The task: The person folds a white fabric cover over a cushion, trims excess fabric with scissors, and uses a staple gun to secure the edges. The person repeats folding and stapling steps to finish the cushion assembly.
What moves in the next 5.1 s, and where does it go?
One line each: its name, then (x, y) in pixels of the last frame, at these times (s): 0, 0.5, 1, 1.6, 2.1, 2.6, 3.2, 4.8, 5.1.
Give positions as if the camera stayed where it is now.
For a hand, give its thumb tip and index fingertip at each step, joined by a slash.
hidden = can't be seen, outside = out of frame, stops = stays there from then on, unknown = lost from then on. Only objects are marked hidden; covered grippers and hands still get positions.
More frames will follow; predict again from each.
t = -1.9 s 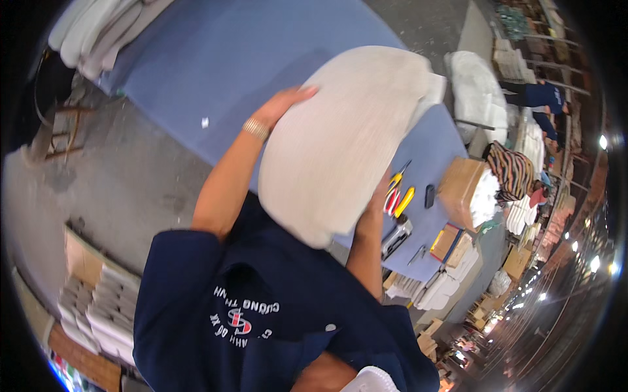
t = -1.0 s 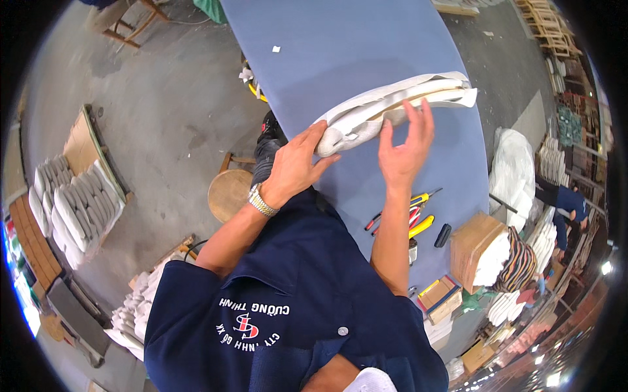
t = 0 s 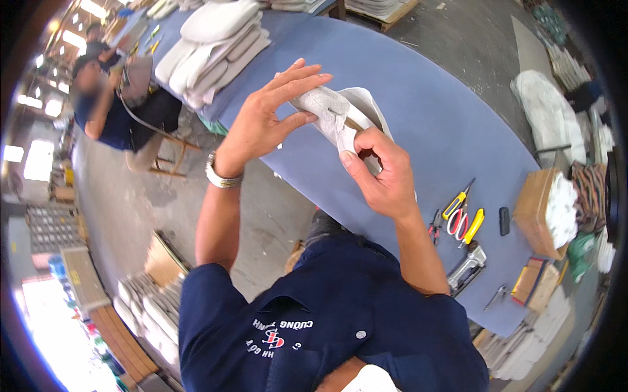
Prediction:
white fabric-covered cushion: (348, 122) (391, 123) (404, 142) (397, 130) (397, 135) (405, 142) (408, 141) (400, 167) (413, 163)
red and white scissors: (459, 220) (459, 220) (455, 221) (434, 221) (405, 179) (419, 176) (415, 180) (440, 171) (448, 160)
left hand: (309, 122)/(326, 81) (384, 89)/(375, 47) (386, 105)/(397, 48) (390, 103)/(395, 99) (387, 107)/(389, 100) (392, 112)/(400, 108) (399, 116)/(399, 111) (403, 133)/(400, 134) (422, 129)/(411, 131)
right hand: (342, 157)/(352, 153) (373, 157)/(376, 143) (454, 229)/(462, 223) (404, 240)/(413, 197) (388, 186)/(388, 171) (401, 178)/(403, 163) (391, 184)/(402, 172) (445, 145)/(428, 155) (456, 139)/(440, 148)

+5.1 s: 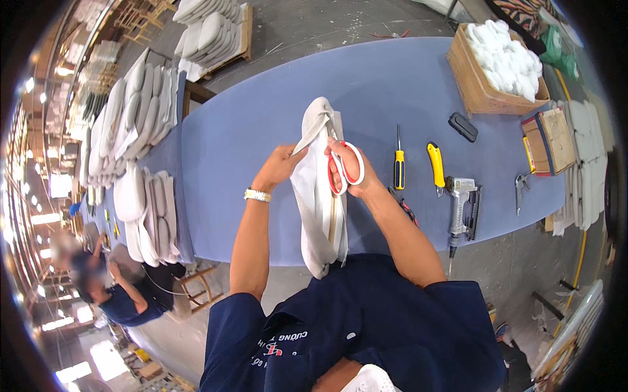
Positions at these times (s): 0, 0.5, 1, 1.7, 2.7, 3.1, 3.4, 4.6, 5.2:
white fabric-covered cushion: (322, 188) (318, 176) (312, 171) (311, 172) (310, 174) (308, 174) stops
red and white scissors: (341, 162) (336, 160) (338, 158) (330, 155) stops
left hand: (306, 150)/(304, 156) (315, 120)/(318, 105) (303, 119)/(301, 115) (301, 123)/(302, 118) (295, 119)/(297, 116) (299, 125)/(300, 120) (294, 111)/(292, 111) (301, 106)/(306, 103) (300, 108)/(303, 107)
right hand: (330, 137)/(327, 157) (326, 135)/(319, 160) (331, 131)/(322, 162) (322, 131)/(315, 157) (324, 128)/(315, 159) (317, 132)/(317, 160) (321, 132)/(313, 160) (332, 131)/(308, 156) (336, 129)/(310, 148)

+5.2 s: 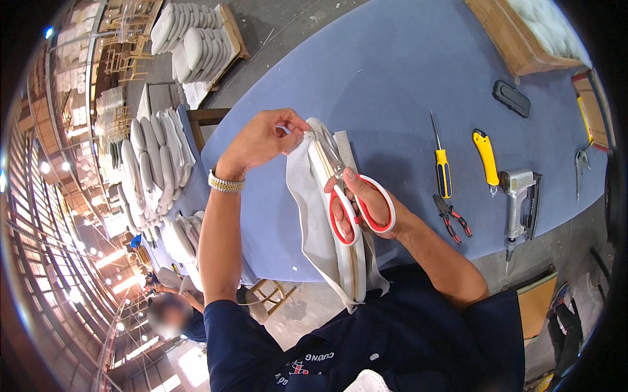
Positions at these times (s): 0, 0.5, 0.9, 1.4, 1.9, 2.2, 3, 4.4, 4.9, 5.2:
white fabric-covered cushion: (329, 216) (334, 212) (344, 212) (345, 217) (344, 217) (347, 217) (391, 184) (315, 252) (314, 236) (328, 236)
red and white scissors: (351, 196) (361, 192) (380, 180) (362, 200) (356, 195) (358, 195) (439, 181) (439, 181) (439, 181) (434, 176)
left hand: (300, 138)/(305, 133) (305, 132)/(307, 117) (315, 146)/(308, 128) (310, 137)/(280, 109) (312, 137)/(281, 113) (317, 138)/(286, 113) (361, 277)/(357, 271) (338, 279)/(316, 272) (321, 286)/(313, 273) (332, 284)/(313, 278)
right hand: (349, 166)/(325, 194) (349, 172)/(337, 198) (356, 174)/(359, 188) (356, 166)/(338, 201) (353, 161)/(330, 197) (355, 160)/(331, 193) (415, 141)/(419, 131) (334, 273)/(306, 275) (341, 298)/(331, 294) (416, 192)/(416, 173)

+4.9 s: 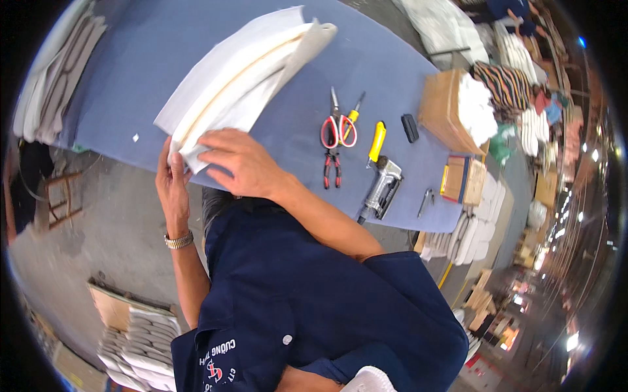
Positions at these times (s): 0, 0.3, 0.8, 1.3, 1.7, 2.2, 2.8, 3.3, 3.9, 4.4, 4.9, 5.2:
white fabric-covered cushion: (240, 83) (250, 94) (241, 98) (235, 99) (230, 100) (228, 104) (230, 104) (237, 106) (231, 84) (236, 86) (220, 98) (214, 90)
red and white scissors: (338, 125) (338, 128) (382, 109) (272, 123) (257, 116) (250, 116) (246, 123) (261, 123) (323, 156) (318, 159) stops
left hand: (181, 154)/(174, 139) (199, 157)/(178, 140) (207, 157)/(183, 139) (208, 154)/(182, 137) (210, 154)/(185, 138) (210, 156)/(186, 138) (211, 157)/(187, 138) (213, 161)/(187, 142) (197, 146)/(179, 133) (206, 162)/(190, 136) (208, 164)/(195, 133) (201, 159)/(188, 130)
right hand: (213, 170)/(207, 157) (326, 124)/(334, 113) (371, 112)/(376, 99) (266, 152)/(260, 115) (255, 139)/(249, 110) (248, 137)/(240, 113) (245, 142)/(239, 117) (266, 137)/(252, 111) (329, 157)/(335, 144) (189, 141)/(204, 134) (204, 131)/(214, 139) (197, 125)/(208, 138)

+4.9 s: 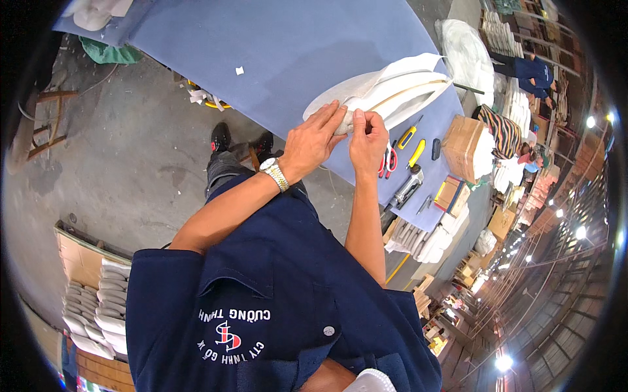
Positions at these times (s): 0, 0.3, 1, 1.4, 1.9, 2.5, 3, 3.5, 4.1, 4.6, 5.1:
white fabric-covered cushion: (385, 95) (384, 87) (390, 80) (377, 90) (389, 78) (386, 81) (378, 87) (376, 84) (385, 91) (383, 84) (389, 82)
silver pneumatic staple gun: (408, 187) (408, 187) (408, 187) (408, 187) (408, 187) (408, 187) (408, 187) (401, 182) (385, 156) (387, 160) (401, 137)
left hand: (340, 137)/(344, 107) (338, 131)/(341, 102) (329, 125)/(347, 100) (325, 137)/(318, 105) (331, 121)/(342, 97) (333, 111)/(324, 86) (322, 111)/(313, 80) (322, 108)/(308, 75) (332, 120)/(326, 86) (338, 107)/(327, 88) (338, 121)/(327, 98)
right hand: (355, 111)/(355, 120) (352, 102)/(352, 117) (352, 103)/(350, 117) (358, 114)/(353, 128) (350, 101)/(347, 115) (344, 108)/(341, 120) (371, 138)/(367, 133) (393, 183)/(404, 184) (360, 168)/(366, 156) (371, 164)/(384, 158) (358, 118)/(356, 113)

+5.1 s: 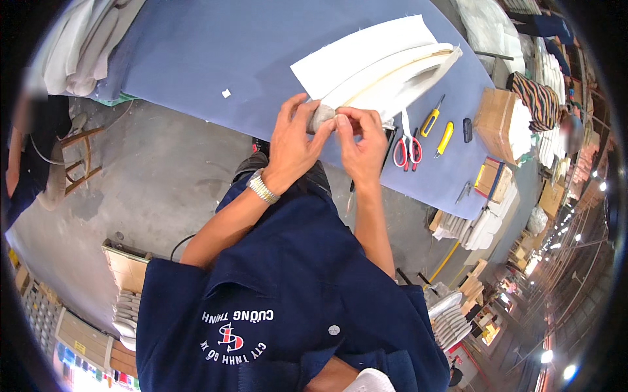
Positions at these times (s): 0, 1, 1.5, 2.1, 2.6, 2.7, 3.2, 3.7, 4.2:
white fabric-covered cushion: (378, 71) (374, 68) (375, 74) (380, 88) (381, 86) (381, 85) (381, 82) (379, 88) (380, 82)
silver pneumatic staple gun: (387, 147) (387, 147) (387, 147) (388, 150) (380, 169) (373, 164) (368, 160) stops
left hand: (330, 126)/(313, 103) (321, 133)/(325, 101) (311, 124)/(320, 97) (321, 133)/(335, 109) (323, 138)/(337, 115) (323, 138)/(338, 116) (323, 140)/(336, 115) (320, 149)/(333, 124) (318, 141)/(326, 109)
right hand: (348, 119)/(346, 114) (336, 106)/(342, 117) (353, 121)/(356, 117) (378, 149)/(394, 140) (363, 177)/(374, 159) (360, 172)/(369, 153) (355, 174)/(364, 152) (350, 177)/(354, 156) (348, 176)/(355, 157)

